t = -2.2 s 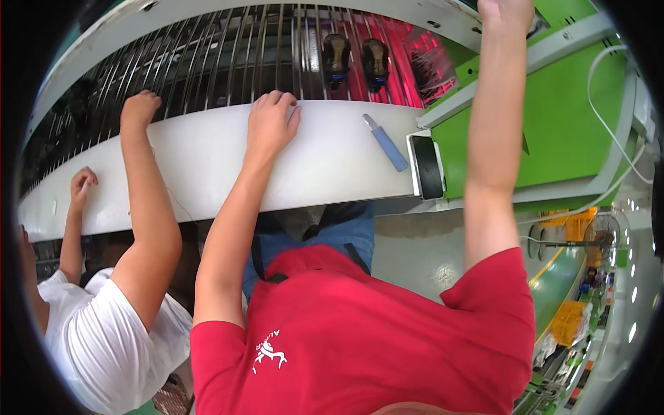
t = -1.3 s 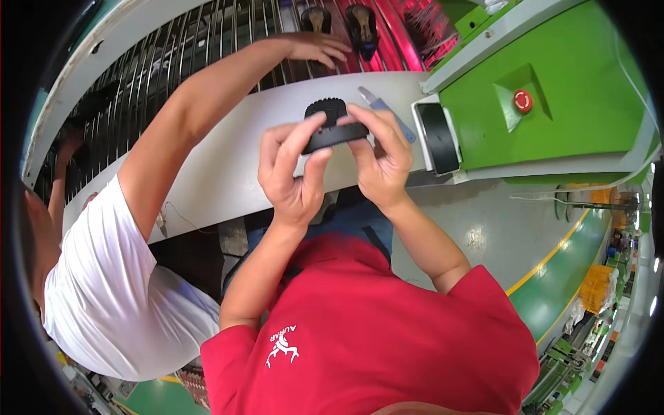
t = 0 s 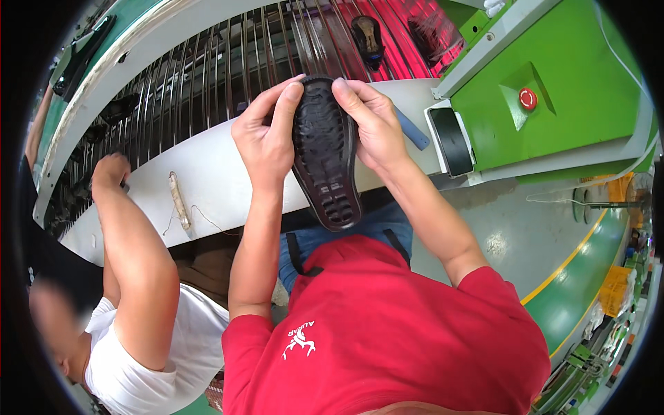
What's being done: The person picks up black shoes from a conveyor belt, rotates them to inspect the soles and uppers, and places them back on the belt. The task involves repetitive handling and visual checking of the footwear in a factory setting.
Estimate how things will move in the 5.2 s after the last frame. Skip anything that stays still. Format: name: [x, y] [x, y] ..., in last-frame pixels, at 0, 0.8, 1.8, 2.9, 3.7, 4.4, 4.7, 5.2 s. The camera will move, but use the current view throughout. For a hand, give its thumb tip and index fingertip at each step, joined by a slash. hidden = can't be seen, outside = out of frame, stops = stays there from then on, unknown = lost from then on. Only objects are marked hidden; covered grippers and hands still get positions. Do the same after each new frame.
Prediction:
black rubber sole: [325, 150] [299, 139] [287, 132] [298, 137] [297, 123] [289, 139] [269, 130] [266, 123]
glossy black shoe upper on green last: [367, 39] [362, 37] [364, 112] [381, 140] [352, 123] [352, 141] [317, 166] [309, 173]
left hand: [296, 86]/[296, 76] [270, 88]/[268, 93] [213, 80]/[264, 67] [260, 90]/[258, 83] [257, 76]/[258, 68] [257, 95]/[263, 74] [261, 124]/[244, 86] [298, 145]/[255, 96]
right hand: [337, 87]/[323, 85] [369, 26]/[378, 24] [361, 166]/[384, 110] [297, 87]/[300, 75] [341, 128]/[348, 94] [347, 210]/[377, 146] [327, 230]/[348, 165] [326, 235]/[342, 170]

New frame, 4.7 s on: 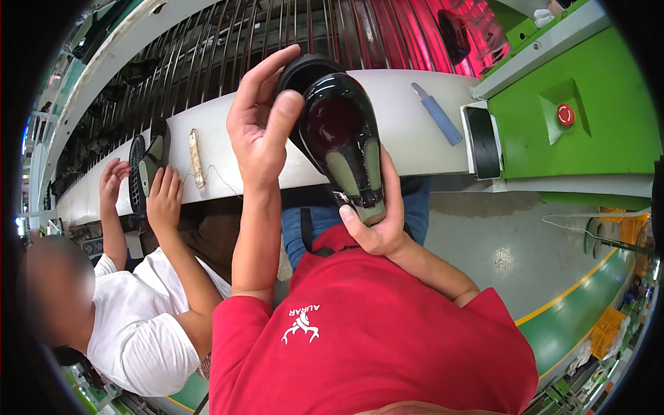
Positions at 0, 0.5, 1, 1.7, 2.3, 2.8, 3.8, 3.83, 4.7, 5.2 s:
black rubber sole: [303, 93] [302, 86] [294, 86] [284, 82] [275, 79] [283, 80] [288, 86] [288, 87] [306, 101] [312, 84]
glossy black shoe upper on green last: [344, 143] [336, 148] [334, 143] [331, 130] [331, 132] [327, 138] [330, 147] [330, 147] [342, 166] [353, 143]
left hand: [296, 86]/[283, 46] [332, 113]/[294, 58] [327, 103]/[293, 55] [267, 49]/[287, 38] [310, 86]/[281, 50] [317, 97]/[280, 56] [321, 112]/[285, 67] [323, 113]/[286, 68] [342, 142]/[296, 83] [352, 107]/[325, 57]
right hand: [345, 209]/[377, 147] [343, 214]/[371, 150] [340, 208]/[368, 143] [337, 197]/[363, 128] [337, 201]/[362, 134] [336, 205]/[361, 138] [339, 210]/[363, 144] [339, 211]/[364, 145] [348, 218]/[376, 153] [355, 203]/[385, 141]

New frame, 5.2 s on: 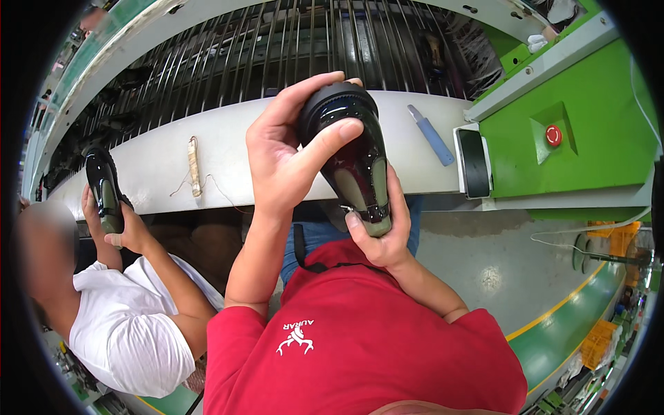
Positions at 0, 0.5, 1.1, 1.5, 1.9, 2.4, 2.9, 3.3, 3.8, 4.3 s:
black rubber sole: [320, 102] [385, 91] [378, 127] [368, 127] [360, 127] [319, 156] [313, 194] [312, 190] [332, 202] [305, 176]
glossy black shoe upper on green last: [353, 161] [406, 148] [416, 143] [406, 144] [395, 140] [308, 204] [309, 244] [314, 240] [329, 242] [289, 217]
left hand: [358, 126]/[336, 77] [427, 110]/[410, 72] [379, 140]/[372, 116] [366, 141]/[357, 120] [353, 132]/[350, 121] [247, 152]/[277, 140] [235, 189]/[286, 176] [238, 191]/[286, 174] [309, 216]/[303, 174] [209, 160]/[265, 144]
right hand: [352, 218]/[383, 160] [394, 196]/[420, 151] [419, 185]/[409, 147] [412, 181]/[402, 149] [398, 178]/[396, 146] [327, 257]/[335, 187] [305, 223]/[302, 179] [319, 203]/[317, 189] [327, 183]/[325, 181] [342, 274]/[340, 222]

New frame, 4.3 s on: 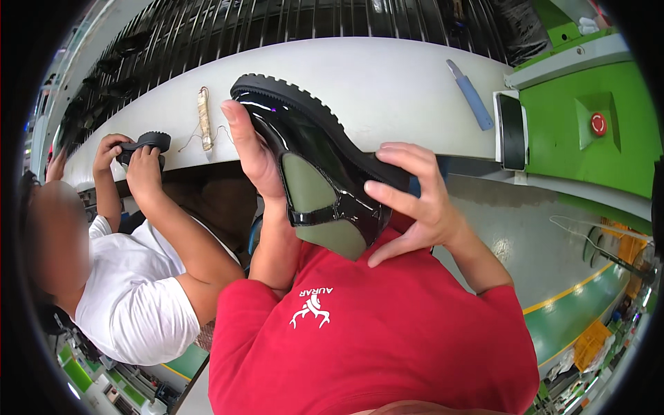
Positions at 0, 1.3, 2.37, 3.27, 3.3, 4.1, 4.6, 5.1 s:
black rubber sole: [332, 127] [371, 171] [460, 80] [418, 94] [417, 95] [425, 86] [438, 93] [447, 112]
glossy black shoe upper on green last: [311, 174] [387, 134] [400, 91] [356, 102] [355, 99] [378, 103] [394, 109] [415, 139]
left hand: [215, 110]/[284, 89] [298, 92]/[313, 71] [421, 133]/[386, 24] [384, 131]/[353, 65] [382, 128]/[351, 63] [399, 140]/[373, 62] [402, 143]/[382, 73] [430, 175]/[407, 96]
right hand: [367, 240]/[371, 182] [468, 133]/[453, 105] [403, 83]/[412, 21] [460, 43]/[403, 34] [460, 43]/[411, 31] [457, 52]/[387, 41] [469, 65]/[406, 52] [475, 100]/[415, 81]

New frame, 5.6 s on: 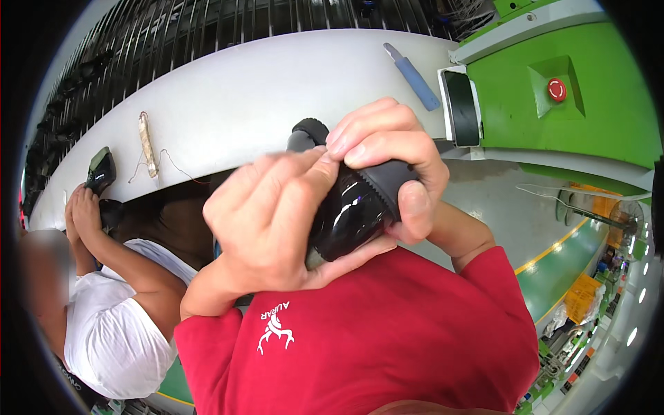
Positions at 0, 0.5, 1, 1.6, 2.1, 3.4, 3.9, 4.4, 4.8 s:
black rubber sole: [376, 176] [358, 178] [345, 161] [344, 123] [334, 113] [263, 160] [279, 157] [284, 154] [278, 138]
glossy black shoe upper on green last: [342, 207] [346, 214] [343, 207] [339, 176] [321, 161] [252, 129] [264, 132] [271, 129] [263, 118]
left hand: [382, 223]/[329, 163] [402, 278]/[337, 229] [395, 272]/[329, 208] [376, 211]/[310, 153] [367, 198]/[293, 137] [186, 120]/[209, 87] [267, 177]/[230, 99] [273, 159]/[241, 86] [264, 151]/[238, 88]
right hand: [397, 191]/[357, 154] [434, 246]/[383, 203] [427, 232]/[382, 185] [395, 137]/[375, 123] [362, 130]/[361, 104] [304, 153]/[294, 99] [299, 163]/[290, 108] [291, 157]/[301, 109] [284, 145]/[294, 98]

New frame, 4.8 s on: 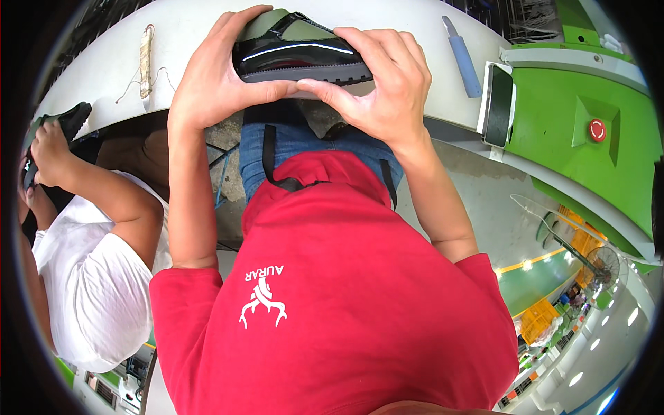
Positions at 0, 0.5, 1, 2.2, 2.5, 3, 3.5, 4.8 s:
black rubber sole: [306, 75] [326, 67] [369, 61] [309, 61] [304, 72] [301, 78] [295, 80] [321, 45]
glossy black shoe upper on green last: [296, 48] [323, 43] [342, 27] [328, 34] [324, 44] [318, 48] [312, 49] [334, 22]
left hand: [286, 86]/[275, 9] [300, 73]/[324, 13] [340, 74]/[360, 16] [302, 71]/[264, 1] [298, 81]/[257, 7] [296, 89]/[254, 16] [295, 49]/[254, 19] unknown
right hand: [311, 84]/[341, 36] [316, 77]/[350, 31] [369, 112]/[424, 29] [327, 81]/[379, 3] [317, 92]/[361, 25] [315, 89]/[355, 33] [319, 80]/[354, 37] [338, 73]/[380, 16]

